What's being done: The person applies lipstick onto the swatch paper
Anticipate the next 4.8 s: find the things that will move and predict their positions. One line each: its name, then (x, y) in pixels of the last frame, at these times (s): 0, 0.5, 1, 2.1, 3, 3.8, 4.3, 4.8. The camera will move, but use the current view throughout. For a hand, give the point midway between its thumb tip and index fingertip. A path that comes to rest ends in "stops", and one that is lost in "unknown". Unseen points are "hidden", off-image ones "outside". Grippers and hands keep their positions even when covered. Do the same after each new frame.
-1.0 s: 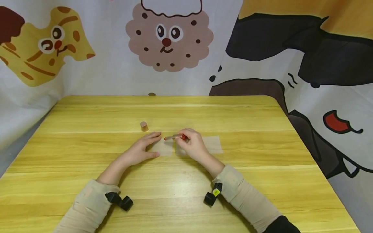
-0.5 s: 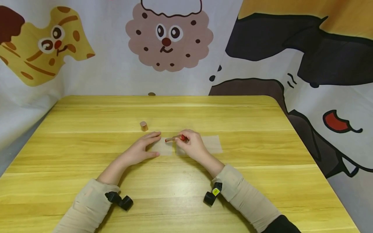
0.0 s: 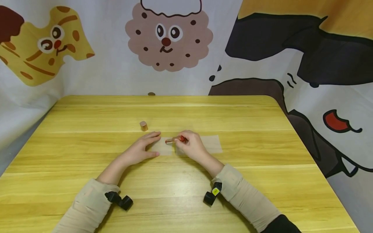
red lipstick in a metallic tube: (177, 139) (176, 140) (177, 141) (178, 141) (181, 135) (185, 133) (187, 131) (189, 130)
right hand: (176, 140) (176, 141) (176, 143) (177, 142) (182, 136) (185, 133) (188, 131) (190, 130)

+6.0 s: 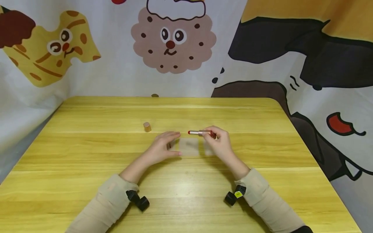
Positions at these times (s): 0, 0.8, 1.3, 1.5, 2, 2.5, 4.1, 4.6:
red lipstick in a metallic tube: (202, 133) (207, 134) (206, 136) (206, 136) (203, 139) (202, 140) (202, 142) (202, 144)
right hand: (203, 133) (208, 134) (207, 136) (206, 137) (205, 140) (203, 141) (202, 144) (202, 146)

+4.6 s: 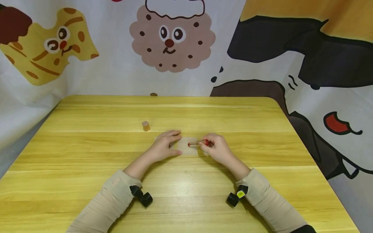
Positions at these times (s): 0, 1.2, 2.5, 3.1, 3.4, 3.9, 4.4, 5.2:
red lipstick in a metallic tube: (200, 143) (201, 144) (203, 138) (205, 137) (206, 137) (213, 136) (219, 137) (224, 138)
right hand: (201, 145) (202, 146) (205, 139) (207, 138) (208, 137) (215, 137) (221, 138) (226, 139)

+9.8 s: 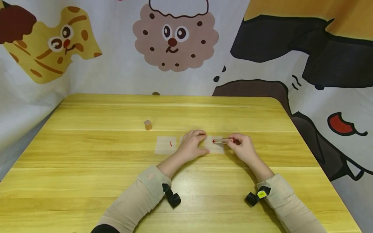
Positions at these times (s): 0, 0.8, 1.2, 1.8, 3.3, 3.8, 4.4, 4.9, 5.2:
red lipstick in a metallic tube: (226, 140) (226, 143) (226, 143) (228, 139) (228, 133) (227, 132) (228, 132) (227, 132) (225, 133)

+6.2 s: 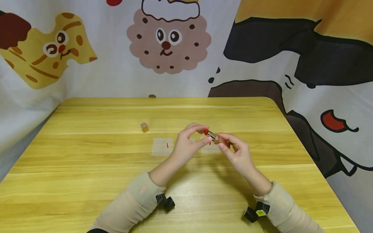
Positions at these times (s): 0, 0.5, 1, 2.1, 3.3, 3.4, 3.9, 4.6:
right hand: (220, 141) (219, 142) (216, 144) (215, 145) (215, 147) (215, 147) (215, 147) (215, 144)

